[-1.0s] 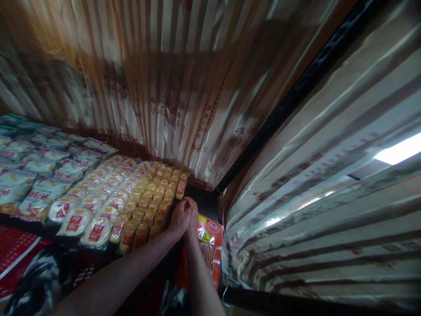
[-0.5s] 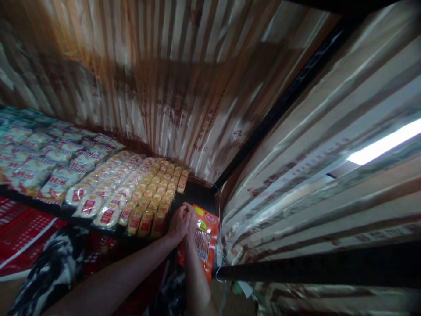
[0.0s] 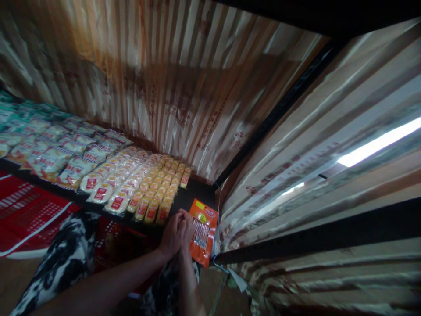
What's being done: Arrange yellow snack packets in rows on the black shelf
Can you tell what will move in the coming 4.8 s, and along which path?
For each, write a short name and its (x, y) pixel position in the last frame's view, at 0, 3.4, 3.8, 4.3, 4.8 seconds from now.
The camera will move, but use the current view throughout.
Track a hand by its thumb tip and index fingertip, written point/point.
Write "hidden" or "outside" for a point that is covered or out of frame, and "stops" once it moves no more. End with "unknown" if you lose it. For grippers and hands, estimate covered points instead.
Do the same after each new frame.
right hand: (178, 212)/(181, 207) (141, 260)/(138, 248) (138, 259)/(136, 253) (139, 254)/(138, 249) (143, 250)/(138, 251)

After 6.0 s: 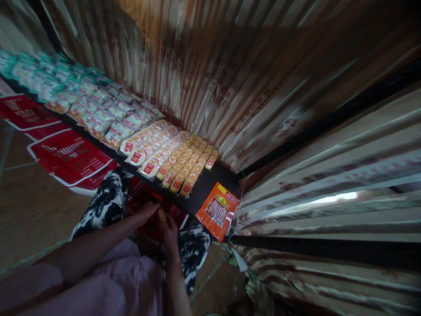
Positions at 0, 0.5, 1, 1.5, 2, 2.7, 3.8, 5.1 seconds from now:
small yellow snack packet with red label: (161, 214) (162, 215) (160, 213) (159, 213) (158, 214) (157, 216) (164, 217) (182, 214)
left hand: (159, 206)/(160, 209) (156, 206)/(159, 209) (155, 207)/(157, 209) (160, 208)/(161, 211) (162, 207)/(160, 210) (159, 207)/(161, 209) (164, 212)/(166, 215) (181, 214)/(182, 210)
right hand: (163, 219)/(162, 214) (161, 220)/(164, 211) (164, 222)/(167, 211) (165, 222)/(166, 210) (160, 224)/(160, 211) (160, 222)/(161, 210) (167, 224)/(171, 214) (181, 223)/(184, 217)

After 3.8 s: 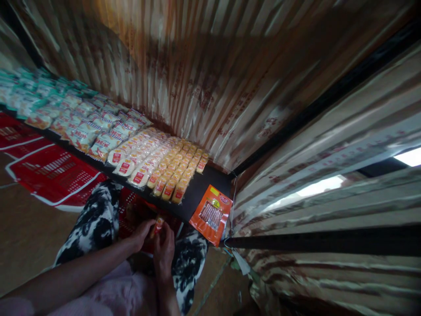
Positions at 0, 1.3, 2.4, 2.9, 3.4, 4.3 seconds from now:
small yellow snack packet with red label: (157, 226) (175, 222) (185, 209) (190, 205) (193, 200) (200, 194)
left hand: (156, 221)/(159, 224) (173, 222)/(175, 218) (182, 212)/(182, 207) (187, 211)/(186, 205) (191, 207)/(188, 199) (198, 205)/(195, 195)
right hand: (160, 234)/(164, 223) (174, 231)/(177, 224) (188, 215)/(186, 211) (190, 210)/(190, 206) (195, 204)/(192, 203) (201, 196)/(196, 200)

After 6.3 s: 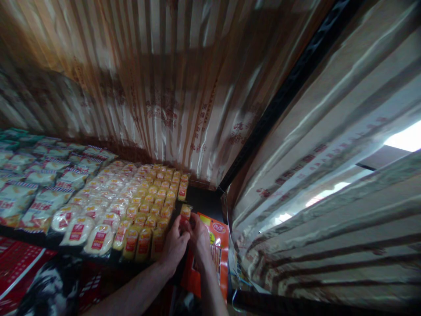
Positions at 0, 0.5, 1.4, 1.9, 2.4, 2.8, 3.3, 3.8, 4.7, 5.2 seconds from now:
small yellow snack packet with red label: (185, 214) (185, 209) (185, 199) (184, 198) stops
left hand: (188, 234)/(180, 216) (184, 215)/(182, 208) (185, 208)/(185, 202) (185, 211)/(183, 203) (185, 210)/(185, 201) (184, 209)/(183, 201) (185, 208)/(184, 199) (185, 206)/(184, 198) (189, 223)/(191, 223) (181, 251)/(189, 236)
right hand: (188, 222)/(186, 217) (188, 215)/(186, 211) (186, 204)/(186, 200) (186, 201)/(186, 198) (185, 199)/(186, 197) (185, 200)/(185, 197) (186, 200)/(186, 195) (187, 196)/(185, 191) (186, 223)/(183, 215) (180, 245)/(178, 237)

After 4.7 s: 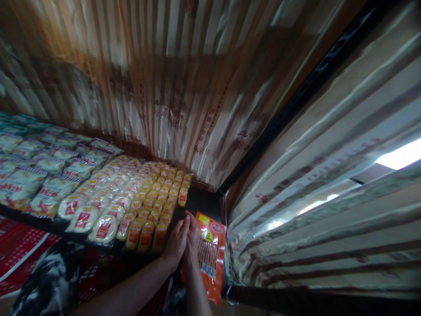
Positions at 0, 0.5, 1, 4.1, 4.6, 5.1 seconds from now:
left hand: (191, 220)/(192, 221) (181, 246)/(189, 233) (166, 273)/(170, 268) unknown
right hand: (187, 220)/(185, 213) (181, 240)/(178, 233) (169, 265)/(167, 253) unknown

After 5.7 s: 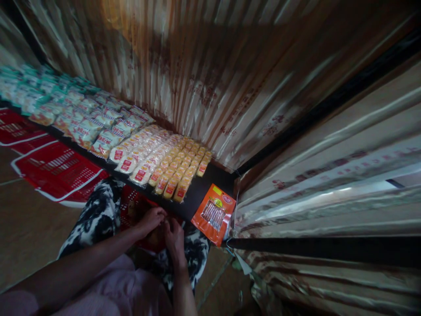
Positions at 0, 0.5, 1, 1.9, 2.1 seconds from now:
small yellow snack packet with red label: (164, 223) (173, 223) (181, 222) (187, 214) (187, 212)
left hand: (163, 218)/(167, 218) (172, 216)/(175, 213) (181, 228)/(185, 220) (182, 221)/(186, 211) (183, 216)/(187, 210)
right hand: (168, 222)/(163, 221) (180, 217)/(174, 217) (187, 214)/(183, 214) unknown

